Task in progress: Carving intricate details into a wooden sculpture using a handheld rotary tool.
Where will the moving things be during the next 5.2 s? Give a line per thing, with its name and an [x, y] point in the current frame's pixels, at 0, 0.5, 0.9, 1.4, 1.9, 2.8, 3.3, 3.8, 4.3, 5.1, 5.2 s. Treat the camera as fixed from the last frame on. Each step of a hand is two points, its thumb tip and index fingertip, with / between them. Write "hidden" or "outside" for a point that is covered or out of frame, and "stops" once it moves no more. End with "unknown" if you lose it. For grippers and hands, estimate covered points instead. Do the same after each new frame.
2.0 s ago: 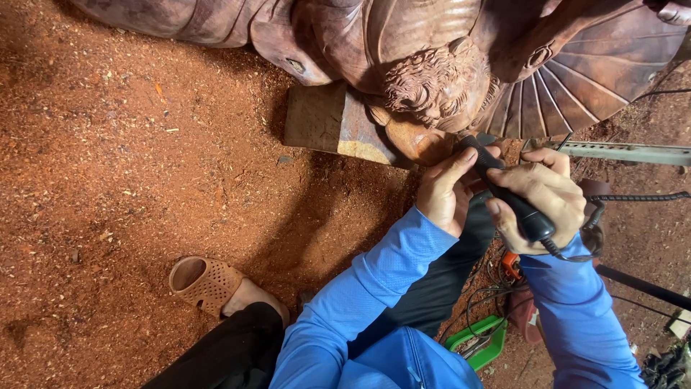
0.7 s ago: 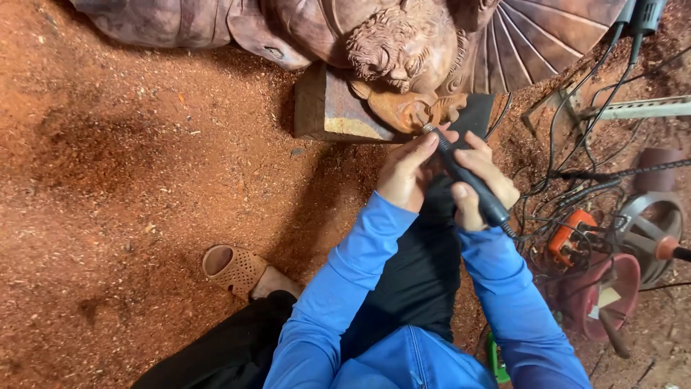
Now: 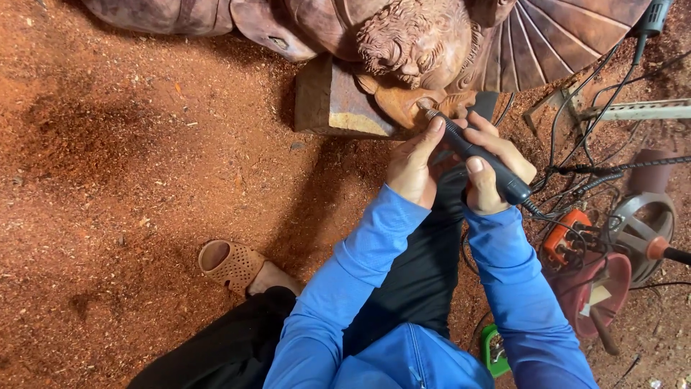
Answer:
black corded rotary carving tool: [483, 161] [486, 160] [487, 159] [492, 159] [522, 149] [503, 141] [503, 142] [482, 177] [475, 168] [469, 178] [467, 177]
left hand: [440, 119]/[456, 123] [440, 118]/[457, 123] [443, 117]/[458, 122] [450, 112]/[462, 119] [456, 129]/[477, 121] [439, 119]/[459, 113] [439, 118]/[456, 116] [445, 129]/[459, 126] [437, 123]/[453, 122] [440, 126]/[457, 124] [441, 126]/[458, 125]
right hand: [474, 160]/[470, 132] [477, 158]/[472, 133] [478, 157]/[474, 131] [481, 154]/[479, 128] [497, 145]/[497, 121] [471, 134]/[472, 116] [470, 132]/[471, 116] [454, 170]/[458, 139] [449, 162]/[450, 131] [442, 169]/[453, 140] [440, 169]/[452, 140]

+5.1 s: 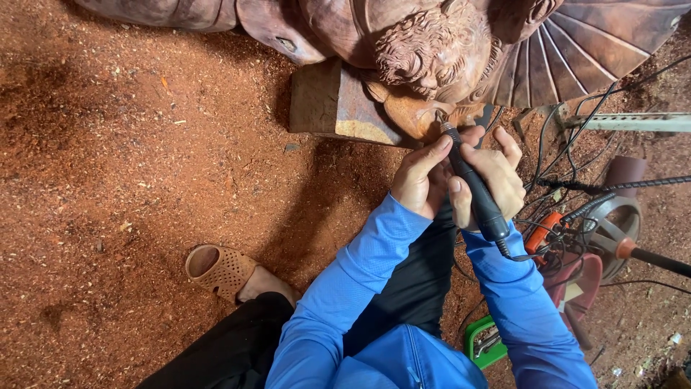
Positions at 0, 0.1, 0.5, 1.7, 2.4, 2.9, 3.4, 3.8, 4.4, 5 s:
black corded rotary carving tool: [476, 188] [475, 188] [485, 196] [478, 211] [466, 205] [460, 208] [462, 208] [468, 211] [496, 185] [491, 183]
left hand: [448, 133]/[465, 132] [449, 134]/[466, 133] [452, 149]/[466, 141] [450, 148]/[466, 151] [444, 143]/[460, 153] [437, 146]/[450, 159] [435, 148]/[448, 161] [430, 153]/[439, 164] [456, 151]/[461, 150] [451, 139]/[460, 143]
right hand: [449, 179]/[461, 149] [448, 179]/[460, 149] [470, 217]/[471, 160] [454, 188]/[466, 154] [441, 176]/[452, 146] [437, 178]/[449, 150] [439, 181]/[449, 153] [441, 185]/[449, 155] [496, 189]/[484, 152] [486, 184]/[477, 150]

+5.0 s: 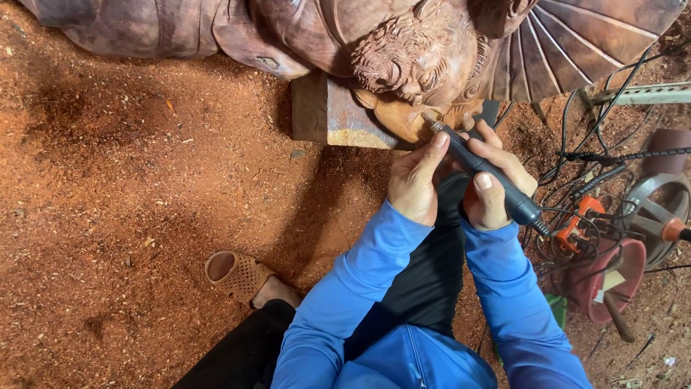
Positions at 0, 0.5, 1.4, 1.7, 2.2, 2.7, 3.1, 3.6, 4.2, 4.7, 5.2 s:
black corded rotary carving tool: [488, 176] [504, 212] [490, 183] [485, 176] [491, 171] [493, 168] [501, 160] [519, 148] [501, 136] stops
left hand: [443, 134]/[456, 136] [473, 168]/[482, 148] [435, 145]/[445, 131] [430, 135]/[442, 127] [432, 134]/[443, 133] [433, 136]/[443, 136] [441, 135]/[449, 133] [451, 134]/[459, 132] [446, 121]/[454, 124] [442, 125]/[454, 128] [444, 129]/[455, 132]
right hand: [480, 179]/[472, 143] [500, 224]/[502, 174] [471, 180]/[463, 154] [464, 170]/[455, 145] [464, 161]/[453, 139] [465, 158]/[454, 137] [474, 151]/[462, 133] [512, 155]/[485, 123] [501, 145]/[477, 123] [496, 144]/[472, 126] [501, 141]/[474, 126]

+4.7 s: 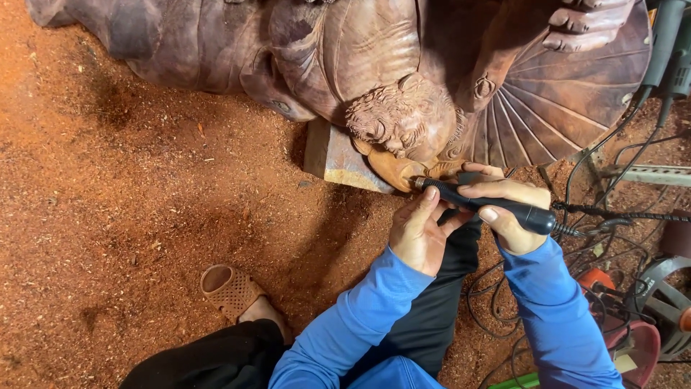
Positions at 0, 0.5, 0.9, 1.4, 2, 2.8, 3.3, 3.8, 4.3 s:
right hand: [482, 212]/[463, 192] [486, 210]/[464, 192] [486, 209]/[467, 192] [492, 203]/[470, 190] stops

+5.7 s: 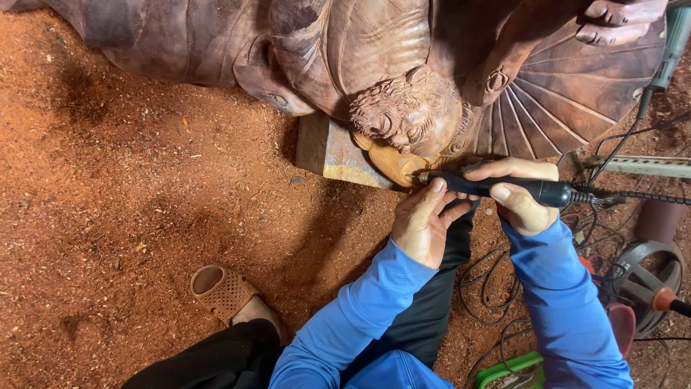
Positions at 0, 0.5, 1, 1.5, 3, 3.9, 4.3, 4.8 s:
black corded rotary carving tool: [498, 187] [501, 256] [505, 324] [546, 296] [506, 253] [505, 252] [506, 252] [523, 257]
left hand: [443, 182]/[454, 185] [469, 215]/[485, 203] [511, 280]/[520, 279] [513, 237]/[523, 219] [490, 180]/[510, 182] [490, 182]/[509, 177] [488, 182]/[506, 180] [495, 194]/[507, 181]
right hand: [498, 190]/[475, 174] [498, 280]/[493, 237] [465, 346]/[507, 306] [542, 318]/[543, 268] [490, 238]/[497, 212] [490, 237]/[498, 212] [487, 237]/[497, 212] [509, 245]/[511, 215]

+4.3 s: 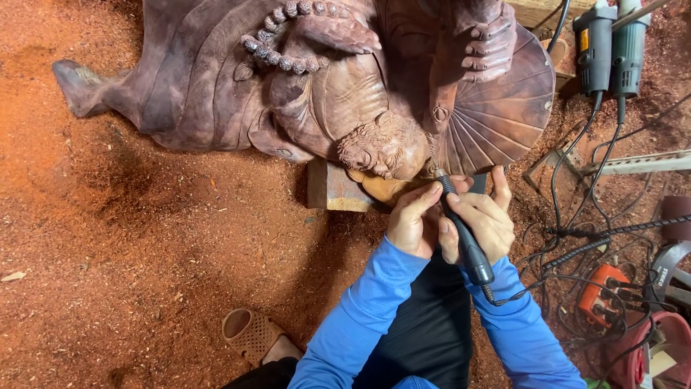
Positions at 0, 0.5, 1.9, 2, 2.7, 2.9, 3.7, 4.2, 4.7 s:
black corded rotary carving tool: [465, 232] [480, 234] [495, 213] [495, 213] [501, 221] [489, 212] stops
left hand: [440, 178]/[456, 176] [448, 188]/[459, 177] [471, 175]/[471, 176] [471, 176]/[471, 176] [470, 178]/[476, 180] [455, 169]/[469, 164] [454, 170]/[464, 165] [456, 166]/[465, 162] [457, 163]/[468, 156]
right hand: [444, 221]/[449, 200] [461, 223]/[461, 200] [491, 207]/[481, 185] [490, 207]/[482, 185] [496, 220]/[488, 188] [476, 205]/[475, 182] [478, 204]/[477, 180] stops

